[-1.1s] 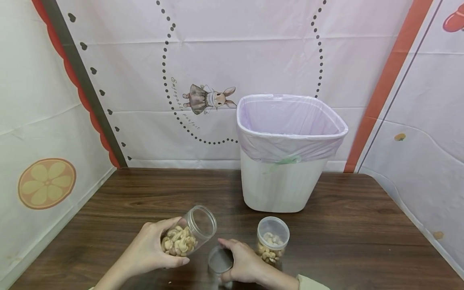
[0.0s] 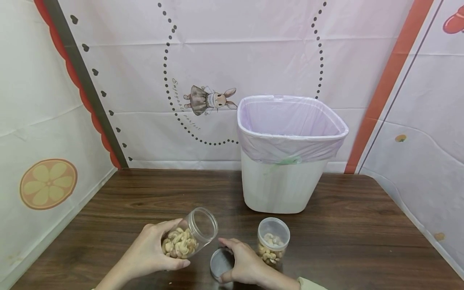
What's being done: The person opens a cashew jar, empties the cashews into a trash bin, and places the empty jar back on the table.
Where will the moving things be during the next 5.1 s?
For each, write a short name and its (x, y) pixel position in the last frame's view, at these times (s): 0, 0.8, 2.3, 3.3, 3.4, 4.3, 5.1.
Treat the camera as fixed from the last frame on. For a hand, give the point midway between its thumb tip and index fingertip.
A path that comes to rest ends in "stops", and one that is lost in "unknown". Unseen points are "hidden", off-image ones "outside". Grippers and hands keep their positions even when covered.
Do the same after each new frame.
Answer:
clear plastic jar without lid: (191, 234) (188, 233) (190, 215) (200, 197) (201, 195) (203, 171) (206, 153)
left hand: (185, 243) (183, 243) (186, 227) (196, 211) (197, 207) (200, 182) (203, 162)
right hand: (215, 261) (212, 261) (248, 213) (301, 182) (306, 180) (354, 155) (351, 135)

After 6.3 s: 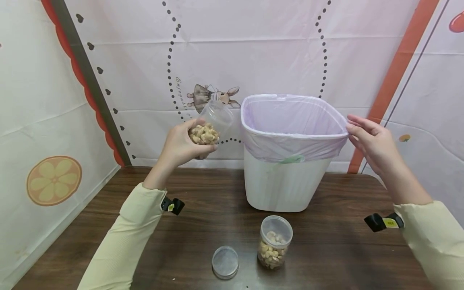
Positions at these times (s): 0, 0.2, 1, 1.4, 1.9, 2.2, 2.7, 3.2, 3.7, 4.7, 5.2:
clear plastic jar without lid: (212, 123) (215, 120) (224, 112) (229, 108) (234, 104) (237, 102) (239, 100) (238, 100) (242, 100) (249, 102) (250, 102)
left hand: (208, 135) (211, 132) (220, 123) (224, 117) (228, 113) (231, 111) (232, 108) (231, 109) (234, 106) (240, 103) (235, 107)
right hand: (347, 122) (344, 120) (338, 114) (335, 113) (332, 111) stops

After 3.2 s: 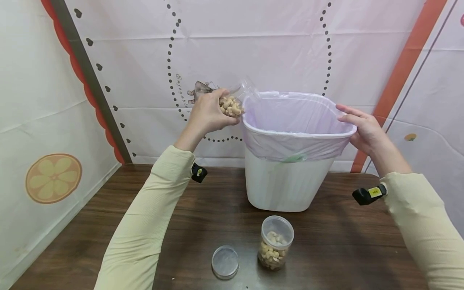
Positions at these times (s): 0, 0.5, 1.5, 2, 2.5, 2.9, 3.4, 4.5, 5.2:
clear plastic jar without lid: (239, 97) (243, 98) (250, 100) (251, 100) (253, 101) (255, 101) (256, 102) (258, 106) (259, 108)
left hand: (232, 107) (234, 104) (241, 101) (236, 105) (237, 105) (239, 103) (239, 101) (241, 97) (245, 96)

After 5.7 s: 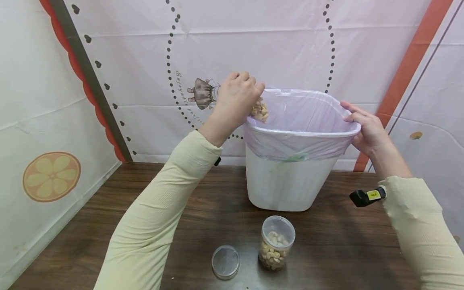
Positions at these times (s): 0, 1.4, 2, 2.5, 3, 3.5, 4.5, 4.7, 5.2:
left hand: (247, 93) (246, 94) (248, 95) (253, 94) (257, 94) (253, 94) (244, 96) (243, 99) (257, 96)

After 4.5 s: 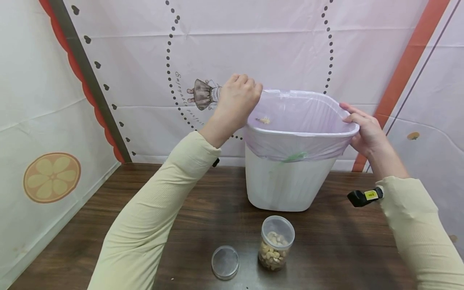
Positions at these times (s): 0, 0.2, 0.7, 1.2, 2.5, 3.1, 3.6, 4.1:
clear plastic jar without lid: (260, 107) (258, 106) (263, 112) (265, 114) (256, 104) (247, 101) (237, 100) (230, 101)
left hand: (244, 97) (242, 100) (257, 97) (262, 102) (239, 97) (235, 97) (231, 102) (219, 108)
right hand: (338, 109) (338, 109) (338, 109) (338, 109) (341, 107) (347, 109) (354, 118) (357, 126)

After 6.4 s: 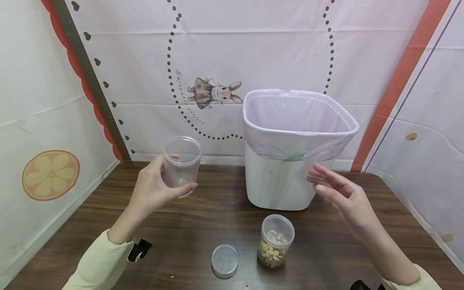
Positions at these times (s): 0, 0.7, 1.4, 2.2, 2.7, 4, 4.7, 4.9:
clear plastic jar without lid: (181, 166) (180, 182) (178, 195) (178, 211) (178, 219) (181, 230) stops
left hand: (182, 172) (181, 188) (180, 201) (178, 217) (178, 225) (181, 235) stops
right hand: (314, 177) (301, 190) (292, 201) (284, 211) (283, 215) (277, 222) stops

